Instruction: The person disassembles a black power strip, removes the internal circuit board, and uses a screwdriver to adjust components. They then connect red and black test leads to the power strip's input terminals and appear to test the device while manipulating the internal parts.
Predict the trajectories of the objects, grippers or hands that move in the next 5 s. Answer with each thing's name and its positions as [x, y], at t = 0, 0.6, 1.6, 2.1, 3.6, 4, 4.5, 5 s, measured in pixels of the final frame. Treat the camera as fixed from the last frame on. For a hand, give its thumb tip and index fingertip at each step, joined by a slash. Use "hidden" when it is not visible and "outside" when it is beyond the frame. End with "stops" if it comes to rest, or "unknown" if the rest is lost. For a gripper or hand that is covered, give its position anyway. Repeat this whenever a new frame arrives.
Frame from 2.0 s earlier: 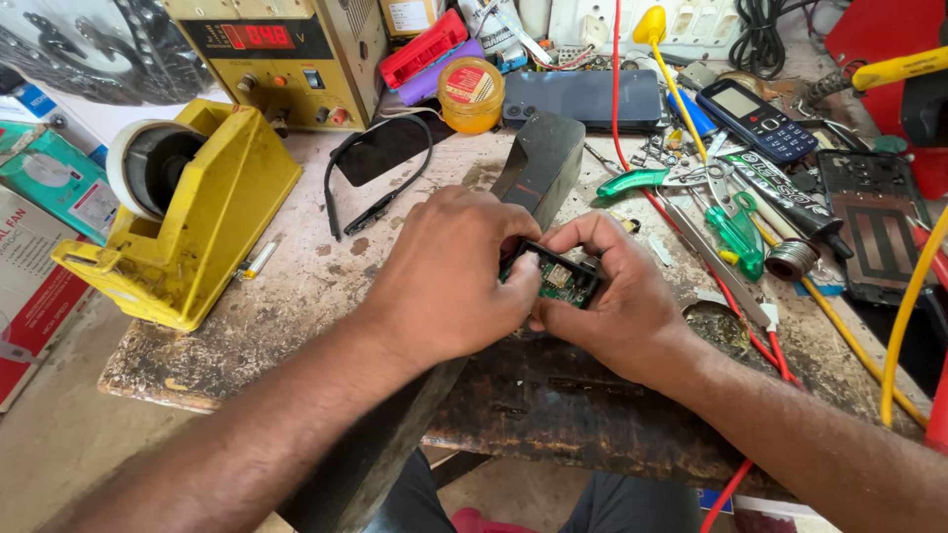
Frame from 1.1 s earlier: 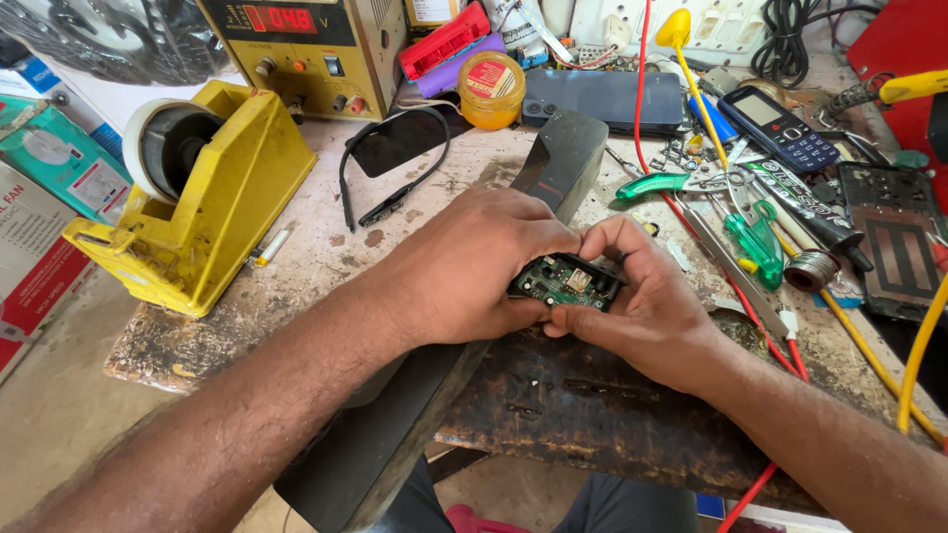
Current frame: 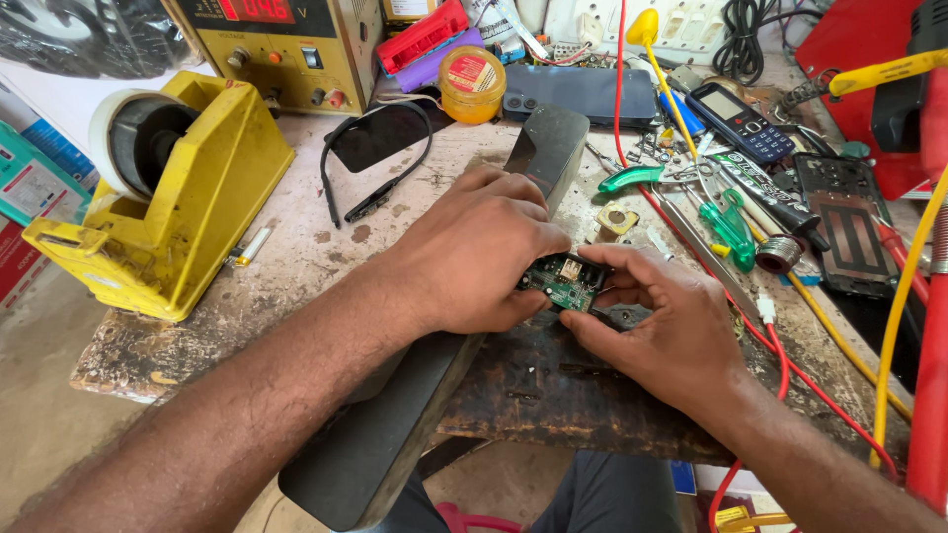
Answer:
long black plastic device housing: [447, 314] [452, 319] [456, 312] [466, 271] [481, 299] [475, 296] stops
green circuit board with black faceplate: [564, 283] [566, 284] [564, 279] [544, 281] [541, 293] [535, 295] [544, 292] [545, 288]
left hand: [539, 302]/[565, 244] [533, 306]/[557, 250] [524, 295]/[518, 205] [540, 293]/[504, 243] [550, 282]/[527, 223] [534, 276]/[518, 238] [531, 297]/[532, 238] [534, 301]/[517, 251]
right hand: [570, 322]/[584, 249] [567, 323]/[582, 248] [566, 315]/[594, 254] [544, 303]/[575, 271] [540, 359]/[577, 233] [538, 353]/[557, 232] [538, 355]/[554, 234] [533, 347]/[568, 220]

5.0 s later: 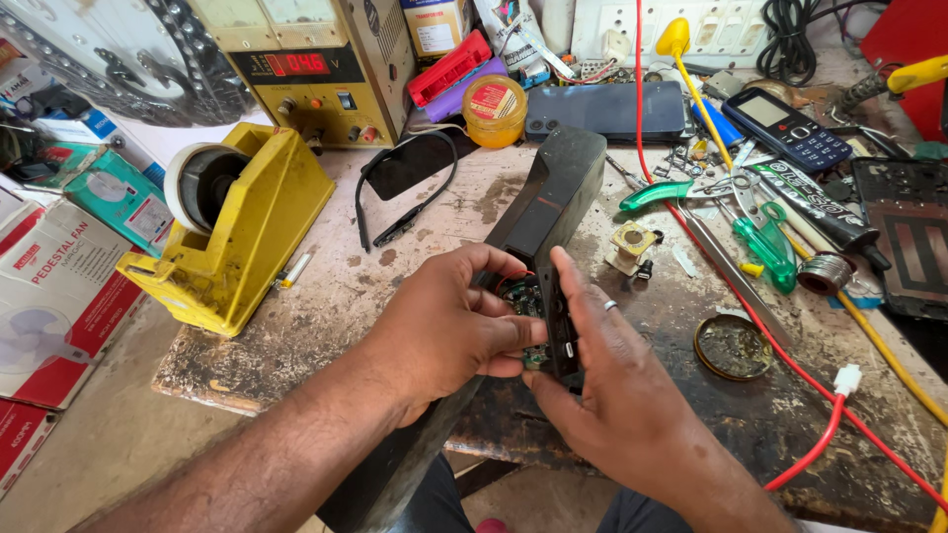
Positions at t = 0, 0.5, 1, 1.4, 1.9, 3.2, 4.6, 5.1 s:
long black plastic device housing: [477, 323] [482, 319] [473, 331] [466, 327] [460, 333] [462, 326] [462, 323] [468, 317]
green circuit board with black faceplate: [544, 318] [544, 322] [547, 323] [544, 306] [543, 302] [544, 297] [526, 289] [527, 286]
left hand: [532, 332]/[521, 281] [546, 339]/[521, 290] [554, 333]/[579, 249] [547, 313]/[531, 278] [497, 331]/[551, 245] [494, 304]/[544, 249] [483, 307]/[514, 245] [488, 313]/[511, 261]
right hand: [532, 377]/[560, 252] [528, 381]/[554, 262] [523, 372]/[554, 288] [541, 349]/[566, 293] [548, 343]/[567, 294] [540, 341]/[562, 289] [532, 329]/[540, 265] [538, 322]/[541, 248]

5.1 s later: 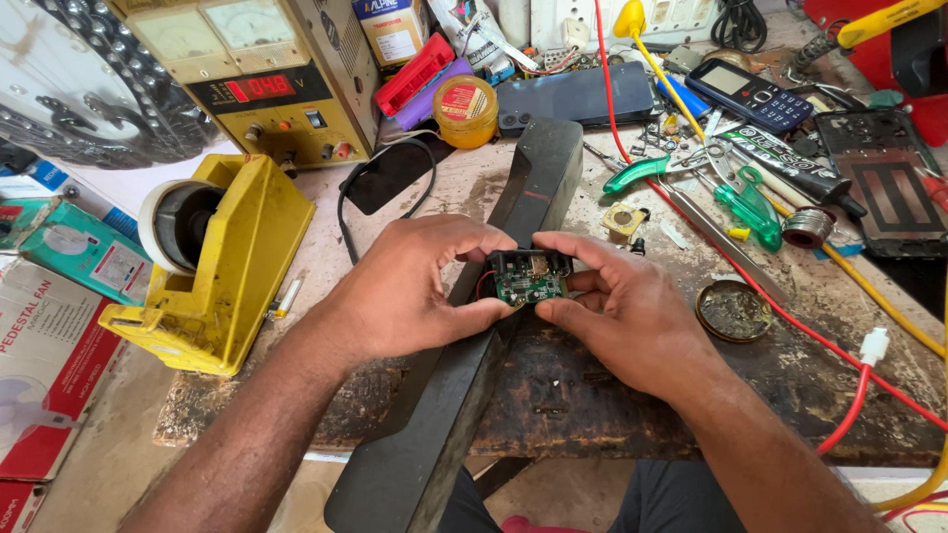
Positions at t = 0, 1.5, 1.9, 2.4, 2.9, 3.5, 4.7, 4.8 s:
left hand: [496, 310]/[512, 256] [495, 307]/[516, 245] [494, 308]/[517, 254] [494, 309]/[520, 252] [495, 307]/[518, 257] [499, 303]/[512, 242] [494, 305]/[518, 225] [493, 307]/[517, 211]
right hand: [544, 312]/[536, 240] [558, 314]/[553, 234] [555, 316]/[551, 239] [560, 315]/[557, 249] [570, 317]/[566, 224] [562, 293]/[573, 205] [566, 313]/[557, 247] [564, 320]/[561, 253]

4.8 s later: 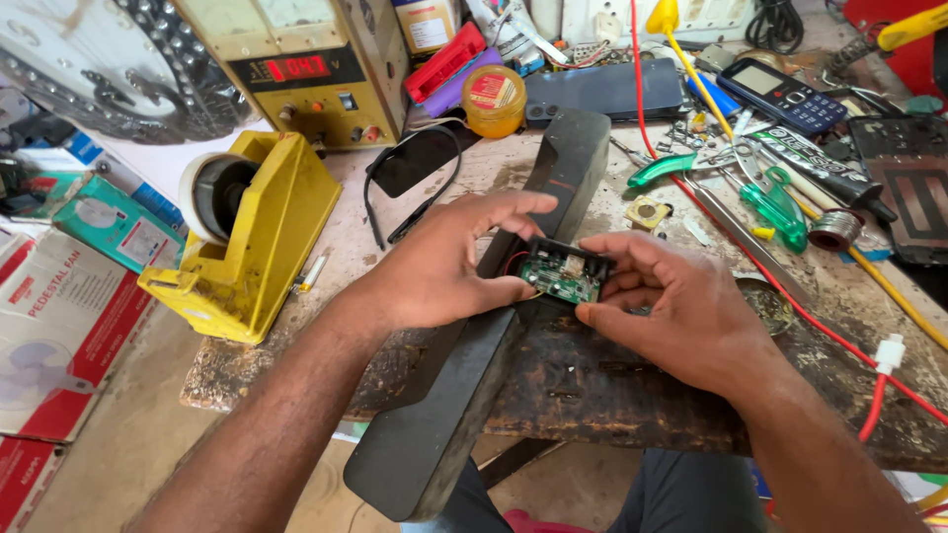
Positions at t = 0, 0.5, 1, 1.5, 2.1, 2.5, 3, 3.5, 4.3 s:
long black plastic device housing: [495, 303] [478, 322] [474, 320] [483, 319] [489, 313] [485, 315] [486, 313] [484, 314] [482, 319]
left hand: [518, 296]/[548, 203] [528, 291]/[565, 184] [522, 299]/[547, 198] [514, 299]/[563, 260] [517, 301]/[558, 250] [512, 301]/[564, 260] [511, 303]/[568, 261] [513, 297]/[566, 264] [508, 292]/[557, 233]
right hand: [586, 315]/[586, 249] [562, 322]/[584, 262] [571, 325]/[591, 258] [568, 321]/[575, 254] [566, 318]/[574, 252] [568, 317]/[575, 249] [566, 318]/[576, 254] [606, 258]/[584, 255] [571, 264]/[558, 239]

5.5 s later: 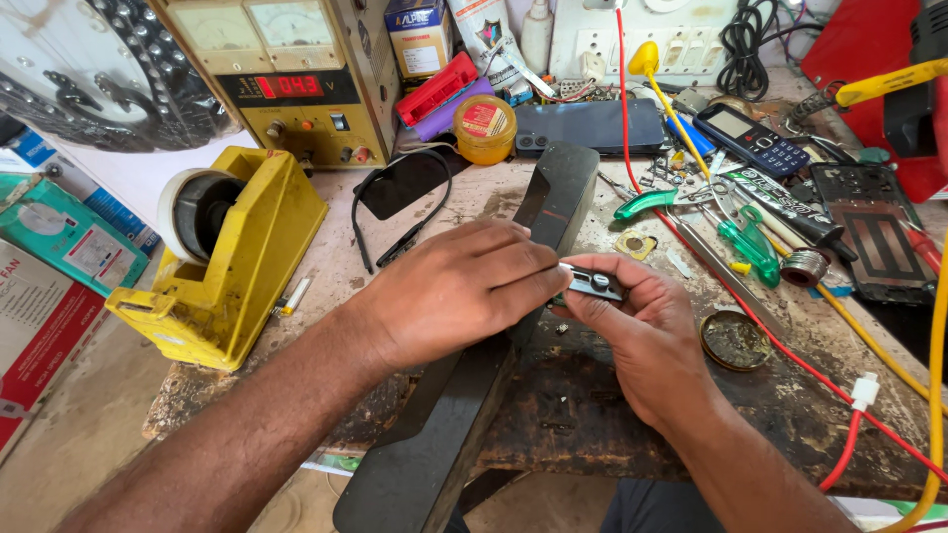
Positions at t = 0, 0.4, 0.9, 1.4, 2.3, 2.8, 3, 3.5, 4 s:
green circuit board with black faceplate: [581, 286] [566, 287] [557, 290] [557, 291] [556, 289] [566, 306] [564, 305] [566, 321] [564, 327]
left hand: [513, 310]/[558, 270] [508, 311]/[560, 261] [511, 314]/[551, 255] [509, 314]/[552, 256] [517, 313]/[554, 257] [519, 329]/[576, 269] [517, 324]/[565, 267] [532, 296]/[601, 259] [502, 287]/[475, 271]
right hand: [572, 293]/[561, 268] [567, 291]/[556, 264] [566, 323]/[576, 251] [564, 326]/[574, 263] [593, 310]/[575, 246] [594, 290]/[589, 290] [604, 284]/[590, 282] [575, 322]/[578, 284] [570, 327]/[586, 307]

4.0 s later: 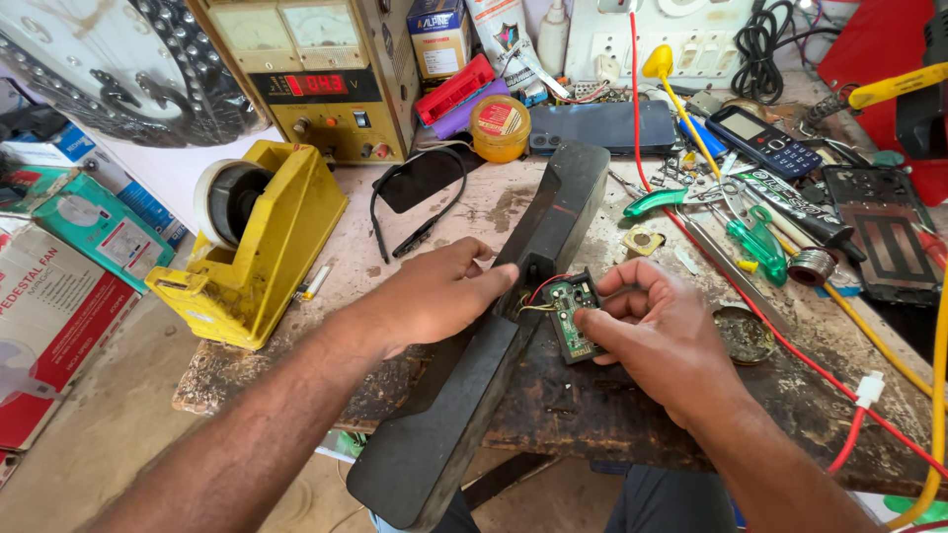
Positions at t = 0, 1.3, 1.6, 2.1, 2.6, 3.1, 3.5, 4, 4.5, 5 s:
long black plastic device housing: [492, 329] [483, 312] [480, 291] [492, 271] [500, 255] [464, 248] [488, 229] [543, 209] [549, 211] [593, 222]
green circuit board with black faceplate: [573, 317] [573, 313] [565, 279] [558, 248] [584, 228] [571, 239] [581, 222] [621, 185] [600, 204] [657, 224]
left hand: [514, 274]/[488, 261] [564, 222]/[489, 192] [546, 190]/[460, 172] [538, 135]/[436, 128] [490, 75]/[400, 78] [427, 89]/[349, 75] [456, 79]/[365, 78] [526, 30]/[427, 47] [528, 29]/[436, 39] [605, 11]/outside
right hand: [580, 316]/[596, 298] [577, 312]/[593, 295] [577, 279]/[590, 264] [564, 255]/[592, 235] [583, 246]/[623, 217] [560, 251]/[586, 210] [569, 239]/[596, 196] [597, 210]/[630, 172] [613, 224]/[616, 176] [664, 253]/[666, 155]

